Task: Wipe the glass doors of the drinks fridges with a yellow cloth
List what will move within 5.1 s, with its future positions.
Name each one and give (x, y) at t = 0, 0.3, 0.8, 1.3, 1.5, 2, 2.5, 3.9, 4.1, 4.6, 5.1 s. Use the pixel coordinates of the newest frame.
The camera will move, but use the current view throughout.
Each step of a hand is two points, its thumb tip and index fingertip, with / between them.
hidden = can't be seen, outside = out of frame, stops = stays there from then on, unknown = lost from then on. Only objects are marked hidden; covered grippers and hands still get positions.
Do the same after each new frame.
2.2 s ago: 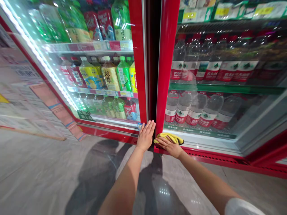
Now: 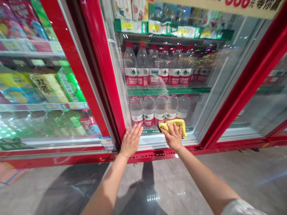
yellow cloth: (175, 126) (179, 119) (195, 121) (189, 126) (180, 124) (207, 122) (204, 128) (179, 136) (192, 140) (182, 140) (175, 139)
left hand: (136, 137)/(142, 128) (141, 135)/(148, 128) (153, 137)/(161, 129) (157, 135)/(165, 127) (159, 134)/(168, 127) (162, 136)/(171, 128) (162, 138)/(171, 129) (156, 139)/(165, 131) (154, 139)/(162, 131) (148, 143)/(156, 134) (138, 145)/(145, 135)
right hand: (163, 133)/(158, 128) (171, 130)/(165, 125) (181, 128)/(179, 119) (176, 131)/(174, 122) (173, 132)/(169, 126) (196, 126)/(205, 117) (197, 128)/(206, 124) (174, 141)/(174, 132) (183, 145)/(180, 135) (175, 148)/(167, 142) (167, 148)/(160, 143)

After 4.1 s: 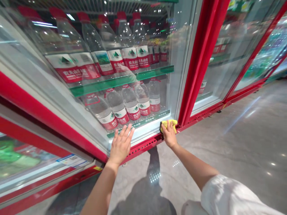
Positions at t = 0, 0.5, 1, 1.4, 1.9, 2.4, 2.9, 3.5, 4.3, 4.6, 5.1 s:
yellow cloth: (169, 125) (161, 128) (153, 130) (149, 135) (141, 138) (131, 144) (126, 150) (143, 144) (123, 153) (111, 149) (96, 136)
left hand: (128, 140)/(133, 129) (123, 147)/(128, 135) (113, 152)/(115, 141) (106, 156)/(107, 145) (101, 160)/(104, 146) (93, 166)/(98, 149) (95, 165)/(99, 149) (94, 166)/(99, 149) (84, 171)/(89, 153) (79, 172)/(80, 155) (71, 176)/(68, 158)
right hand: (163, 132)/(158, 124) (156, 138)/(147, 135) (148, 141)/(140, 139) (144, 145)/(134, 145) (136, 150)/(125, 150) (128, 157)/(115, 158) (124, 164)/(112, 165) (143, 154)/(131, 156) (123, 165)/(113, 169) (106, 166)/(92, 170) (97, 154)/(74, 159)

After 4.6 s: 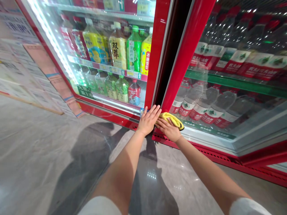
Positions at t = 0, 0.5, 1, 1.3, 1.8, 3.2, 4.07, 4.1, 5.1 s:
yellow cloth: (172, 121) (177, 105) (190, 91) (185, 105) (190, 94) (172, 131) (187, 126) (190, 127) (177, 125)
left hand: (153, 119)/(161, 110) (148, 117)/(155, 106) (151, 117)/(159, 105) (152, 116)/(159, 104) (155, 116)/(161, 104) (156, 119)/(164, 108) stops
right hand: (162, 128)/(154, 124) (167, 117)/(159, 109) (174, 103)/(169, 92) (174, 111)/(167, 103) (175, 102)/(169, 90) (167, 138)/(159, 134) (180, 136)/(172, 129) (182, 136)/(175, 130) (172, 132)/(163, 127)

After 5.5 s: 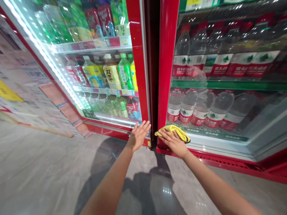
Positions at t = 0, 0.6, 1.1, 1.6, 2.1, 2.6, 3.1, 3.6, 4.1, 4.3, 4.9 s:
yellow cloth: (174, 133) (159, 133) (149, 132) (146, 133) (144, 134) (145, 134) (143, 133) (143, 127) (143, 125) (142, 133) (138, 134)
left hand: (141, 135)/(150, 125) (130, 133)/(137, 123) (128, 131)/(130, 122) (126, 133)/(132, 125) (123, 134)/(130, 125) (123, 134)/(129, 127) (116, 132)/(122, 126) (116, 131)/(122, 125) (117, 132)/(123, 125) (115, 132)/(120, 125) (112, 131)/(115, 123)
right hand: (167, 141)/(159, 136) (149, 139)/(144, 135) (143, 137)/(138, 133) unknown

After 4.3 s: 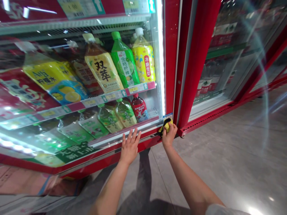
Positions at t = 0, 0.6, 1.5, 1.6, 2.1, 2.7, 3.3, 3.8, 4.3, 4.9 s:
yellow cloth: (166, 125) (162, 130) (146, 130) (140, 136) (145, 139) (146, 132) (150, 136) (154, 123) (162, 112) (170, 106)
left hand: (135, 146)/(140, 132) (131, 147)/(134, 134) (123, 150)/(124, 136) (122, 149)/(122, 136) (122, 151)/(123, 137) (126, 147)/(129, 133) (129, 146)/(132, 132) (133, 143)/(137, 130) (134, 140)/(136, 129) (134, 138)/(138, 127)
right hand: (166, 128)/(168, 122) (162, 133)/(162, 127) (147, 136)/(146, 130) (142, 139)/(139, 133) (143, 139)/(138, 138) (143, 136)/(139, 134) (148, 137)/(143, 136) (152, 127)/(145, 125) (164, 115)/(159, 108) (170, 110)/(172, 99)

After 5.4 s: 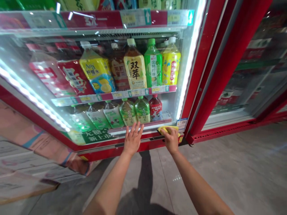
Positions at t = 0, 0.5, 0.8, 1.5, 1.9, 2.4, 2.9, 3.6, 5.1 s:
yellow cloth: (169, 130) (163, 131) (148, 135) (158, 137) (142, 139) (145, 143) (140, 140) (133, 140) (168, 128)
left hand: (138, 137)/(143, 125) (132, 141)/(136, 130) (129, 142)/(133, 130) (123, 145)/(128, 133) (123, 146)/(127, 133) (119, 148)/(122, 135) (115, 148)/(117, 135) (110, 151)/(111, 137) (129, 145)/(135, 132)
right hand: (166, 133)/(162, 129) (158, 135)/(154, 131) (147, 137)/(142, 135) (154, 140)/(149, 137) (136, 143)/(133, 142) (137, 145)/(132, 145) (133, 143)/(127, 141) (124, 144)/(119, 143) (167, 132)/(167, 127)

